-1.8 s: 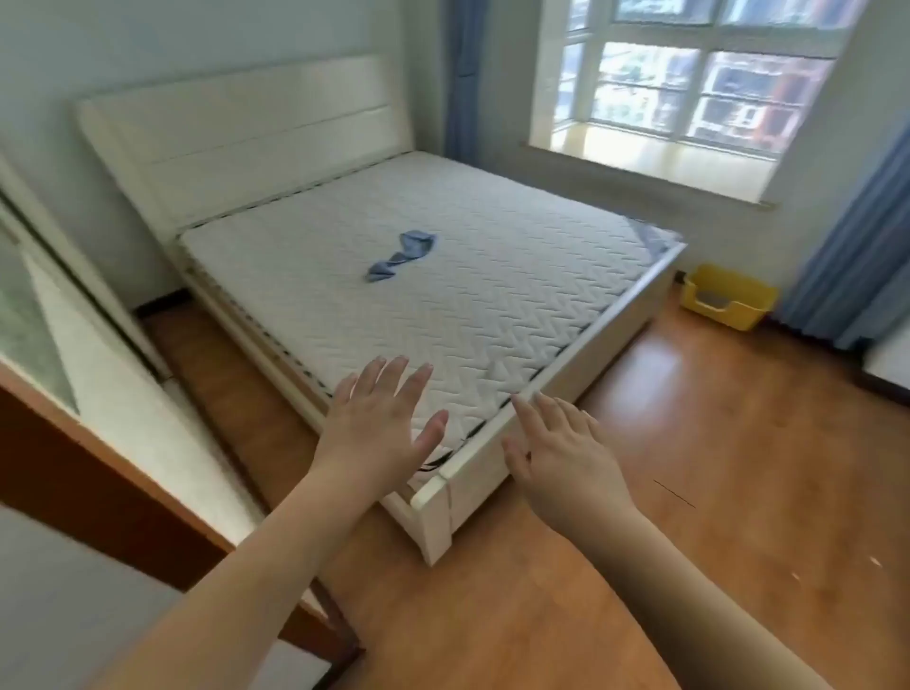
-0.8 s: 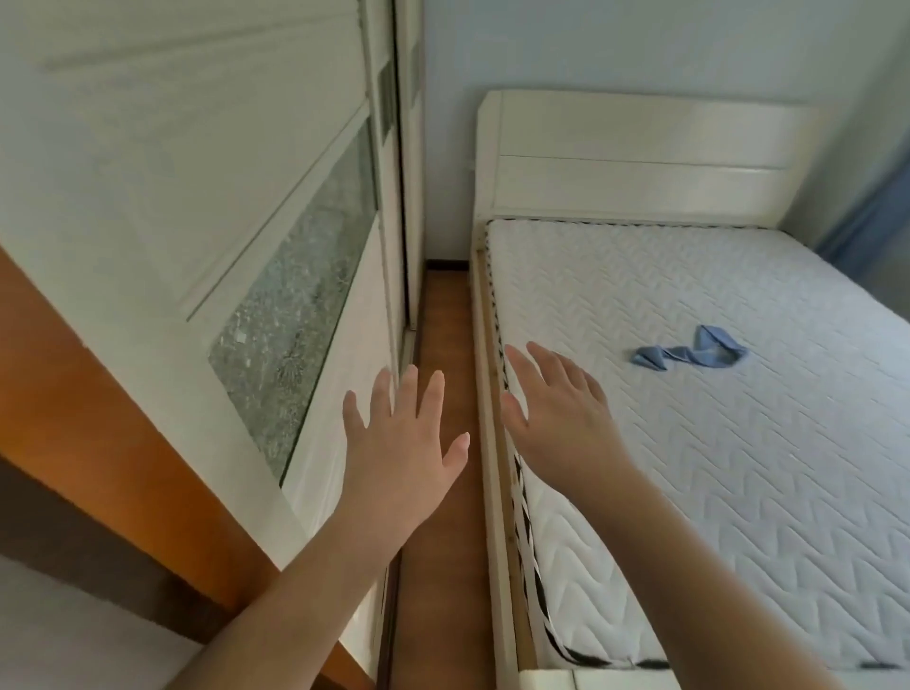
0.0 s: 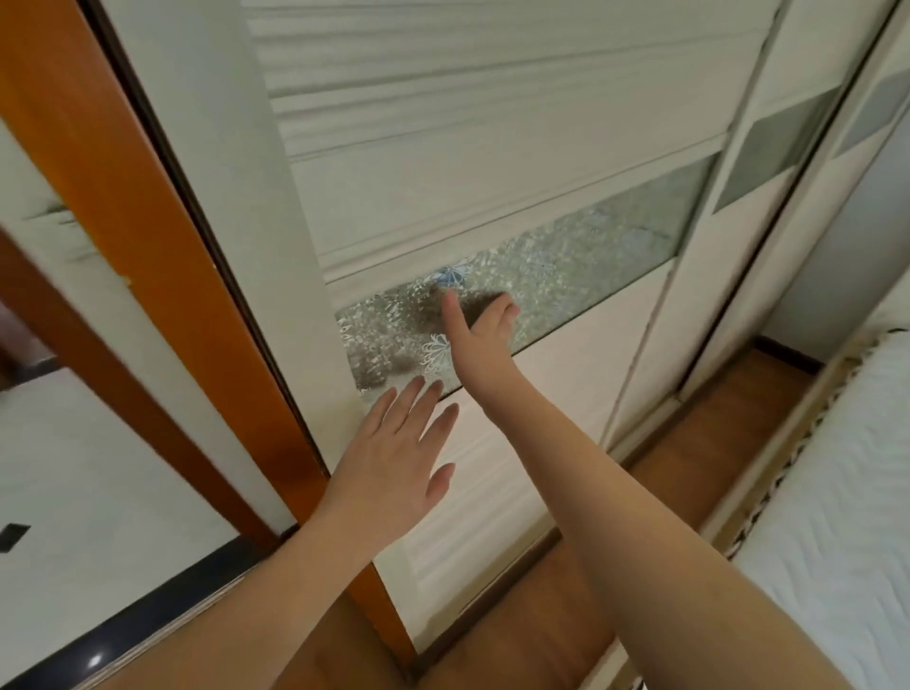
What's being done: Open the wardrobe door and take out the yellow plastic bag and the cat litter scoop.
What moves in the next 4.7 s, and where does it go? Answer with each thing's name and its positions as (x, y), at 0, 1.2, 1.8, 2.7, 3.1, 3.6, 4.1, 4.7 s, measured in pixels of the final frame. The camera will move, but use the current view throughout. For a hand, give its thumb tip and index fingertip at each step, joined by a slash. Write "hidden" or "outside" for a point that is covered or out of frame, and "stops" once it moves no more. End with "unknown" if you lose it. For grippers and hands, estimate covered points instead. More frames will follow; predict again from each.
white sliding wardrobe door: (555, 270) (626, 235) (692, 203) stops
left hand: (447, 459)/(437, 410) (494, 427)/(460, 357) (544, 387)/(531, 324) (446, 426)/(438, 393) (426, 491)/(425, 444) (415, 545)/(417, 494) (425, 549)/(418, 510) (418, 560)/(407, 530)
right hand: (441, 293)/(504, 292) (398, 308)/(465, 213) (517, 253)/(583, 180) (525, 370)/(537, 337) (477, 466)/(460, 429) (461, 519)/(443, 482) (454, 517)/(430, 485) (423, 517)/(408, 494)

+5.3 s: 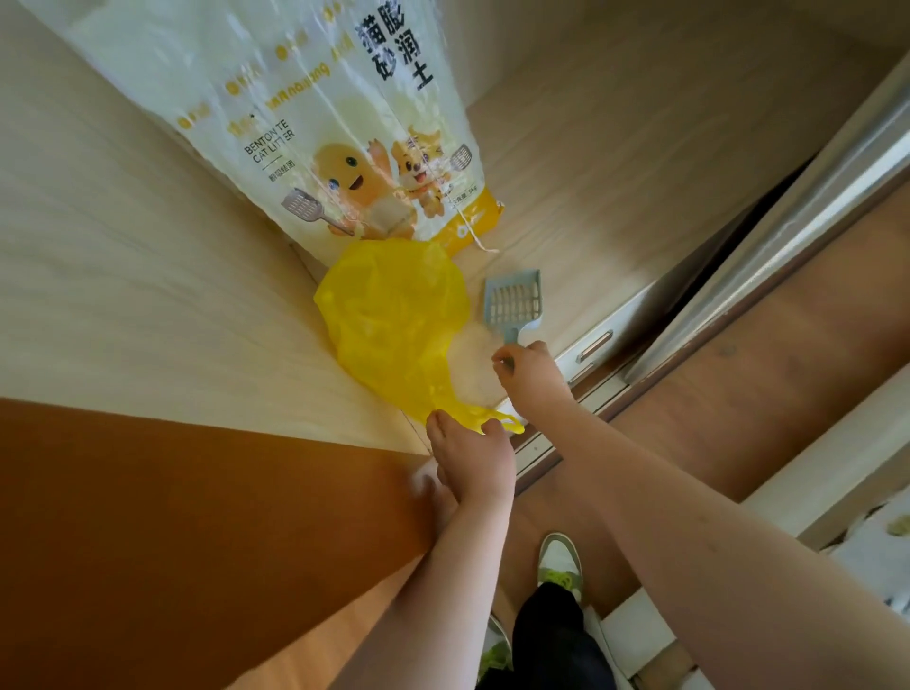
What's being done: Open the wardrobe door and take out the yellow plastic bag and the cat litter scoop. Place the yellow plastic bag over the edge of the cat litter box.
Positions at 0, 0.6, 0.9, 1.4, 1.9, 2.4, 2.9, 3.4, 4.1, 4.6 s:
gray-blue slotted litter scoop: (512, 306) (629, 374) (788, 550) hidden hidden hidden hidden hidden hidden hidden
left hand: (482, 421)/(440, 411) (557, 472)/(555, 435) (631, 675)/(637, 645) unknown
right hand: (501, 359)/(497, 357) (663, 457)/(642, 455) outside unknown

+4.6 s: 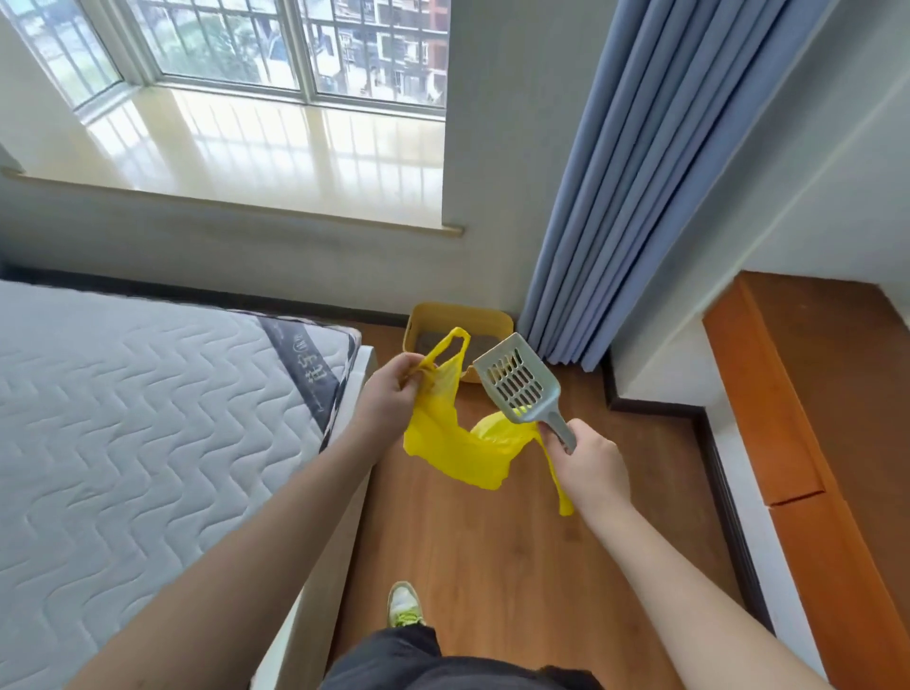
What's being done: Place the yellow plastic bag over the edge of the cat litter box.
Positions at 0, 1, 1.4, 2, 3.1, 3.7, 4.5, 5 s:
yellow plastic bag: (466, 444) (498, 303) (489, 297) (460, 299) (453, 367) (451, 390) (430, 387) (433, 399)
gray-blue slotted litter scoop: (522, 384) (508, 272) (497, 260) (478, 250) (443, 327) (428, 355) (458, 359) (462, 358)
left hand: (417, 377)/(434, 371) (491, 259)/(503, 255) (474, 267)/(449, 255) (439, 290)/(445, 289) (428, 388)/(428, 397) (440, 402)/(424, 414) (439, 400)/(429, 397) (451, 394)/(445, 400)
right hand: (547, 422)/(568, 453) (505, 303)/(504, 302) (506, 290)/(508, 298) (468, 287)/(467, 291) (458, 342)/(462, 345) (443, 367)/(450, 366) (446, 374)/(441, 382) (452, 381)/(443, 382)

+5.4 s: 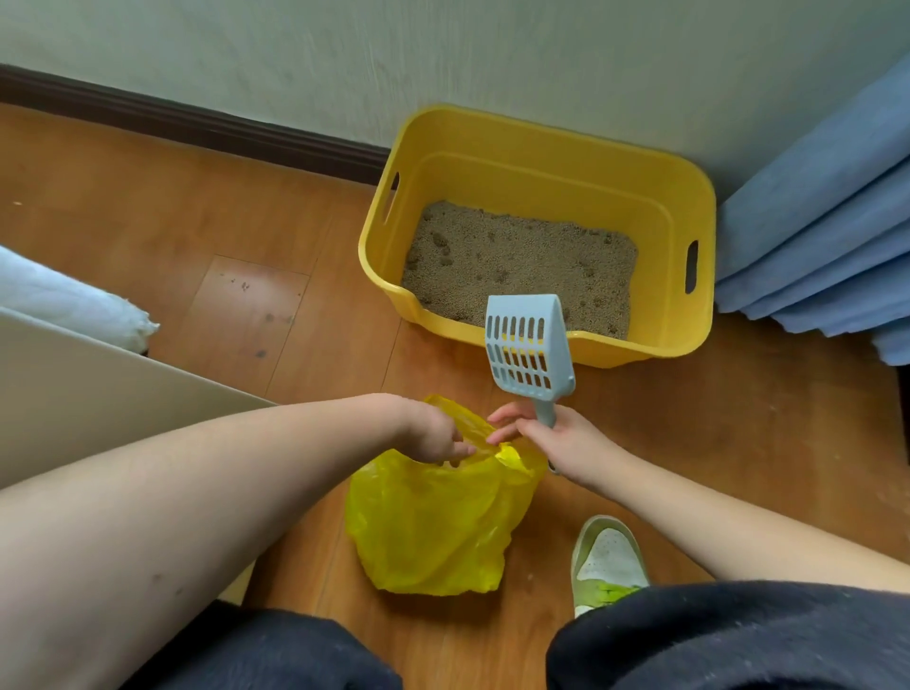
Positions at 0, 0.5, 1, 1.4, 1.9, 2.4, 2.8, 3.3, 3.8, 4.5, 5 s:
yellow plastic bag: (441, 509) (480, 503) (451, 432) (450, 431) (478, 437) (483, 443) (474, 418) (471, 421) (475, 412) (476, 406) (475, 400)
gray-blue slotted litter scoop: (530, 353) (525, 351) (511, 420) (502, 429) (520, 444) (518, 448) (508, 410) (502, 419) (531, 403) (538, 392) (527, 383)
left hand: (477, 447)/(452, 458) (459, 492)/(433, 478) (426, 380)/(441, 376) (421, 396)/(472, 380) (407, 404)/(477, 370) (411, 442)/(478, 367) (419, 424)/(447, 337) (449, 415)/(438, 335) (440, 388)/(425, 331) (433, 431)/(445, 379) (430, 435)/(454, 376)
right hand: (515, 419)/(492, 425) (519, 392)/(527, 422) (563, 431)/(539, 415) (540, 433)/(540, 408) (531, 448)/(563, 442) (535, 457)/(539, 410) (528, 418)/(534, 378) (540, 421)/(565, 421) (560, 405)/(576, 405) (584, 398)/(581, 404) (567, 388)/(572, 400)

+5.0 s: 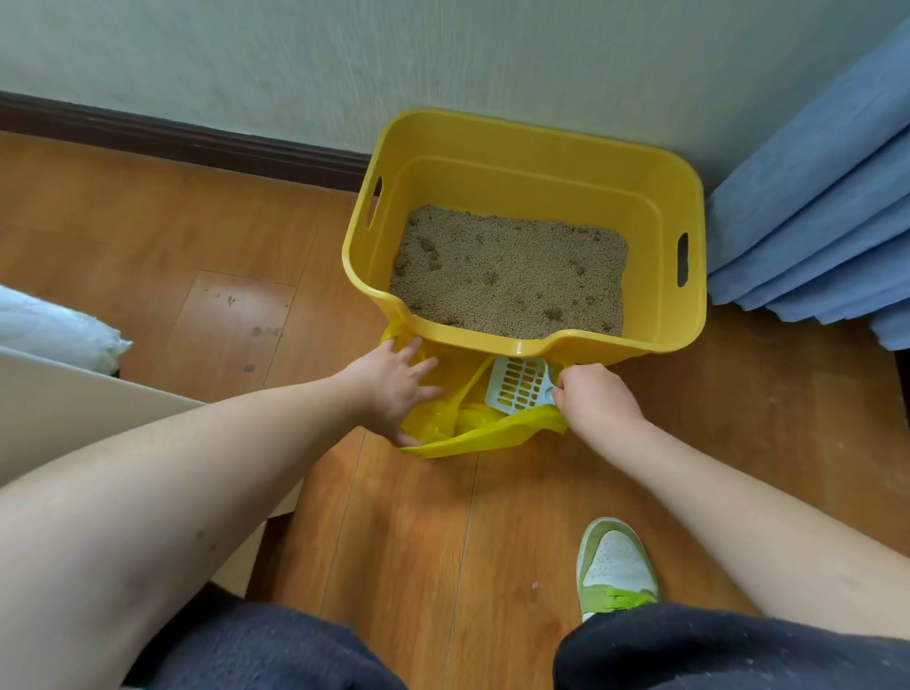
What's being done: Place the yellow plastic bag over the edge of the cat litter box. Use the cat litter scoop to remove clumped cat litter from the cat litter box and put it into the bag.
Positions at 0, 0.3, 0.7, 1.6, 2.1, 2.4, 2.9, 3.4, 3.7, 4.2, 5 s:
yellow plastic bag: (469, 405) (472, 414) (481, 427) (484, 423) (487, 415) stops
gray-blue slotted litter scoop: (522, 386) (519, 395) (525, 371) (594, 281) (604, 291) (595, 307) (519, 293) (466, 260) (453, 247) (448, 240) (495, 247)
left hand: (424, 443)/(447, 381) (440, 432)/(451, 377) (441, 417)/(450, 369) (443, 394)/(437, 378) (439, 296)/(445, 259) (415, 283)/(384, 222) (419, 285)/(394, 225) (415, 282)/(391, 222) (416, 282)/(391, 220) (415, 283)/(390, 222) (405, 277)/(388, 223)
right hand: (562, 388)/(568, 400) (558, 396)/(564, 406) (574, 384)/(581, 394) (649, 313)/(637, 303) (650, 282)/(641, 281) (632, 295)/(624, 300) (554, 288)/(544, 290) (498, 259)/(489, 267) (487, 246)/(482, 249) (487, 249)/(480, 249) (549, 266)/(538, 265)

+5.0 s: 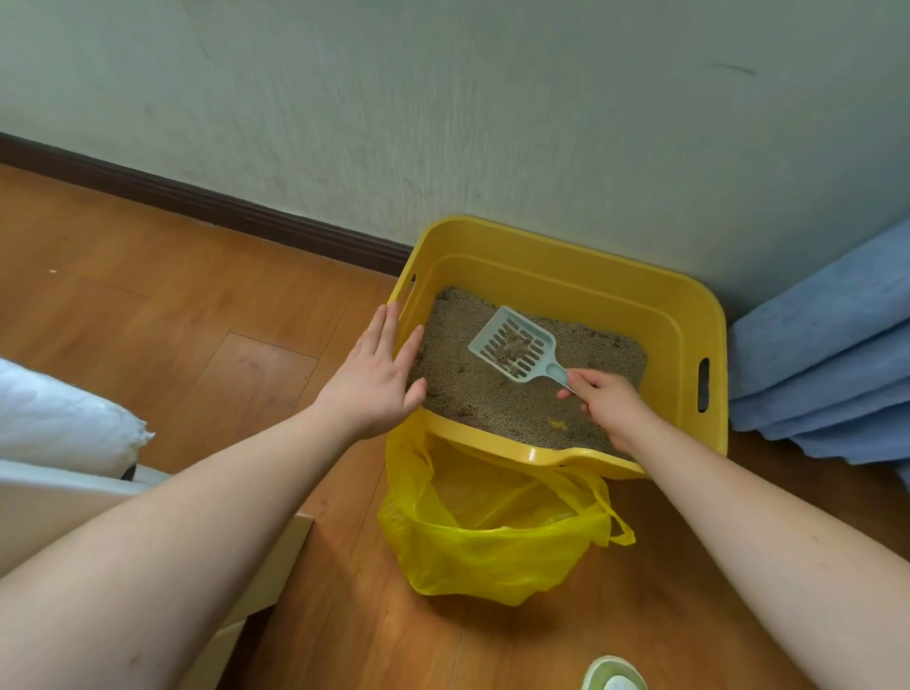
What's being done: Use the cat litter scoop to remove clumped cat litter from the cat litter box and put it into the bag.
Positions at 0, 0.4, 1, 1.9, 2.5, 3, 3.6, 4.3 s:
gray-blue slotted litter scoop: (518, 349) (513, 371) (517, 451) (531, 388) (491, 402) (456, 376) (465, 366) (454, 345)
right hand: (569, 374)/(558, 370) (579, 389)/(563, 383) (583, 441)/(568, 435) (587, 395)/(576, 396) (526, 399)/(528, 422) (489, 371)/(484, 377) (513, 372)/(505, 373) (493, 345)/(488, 362)

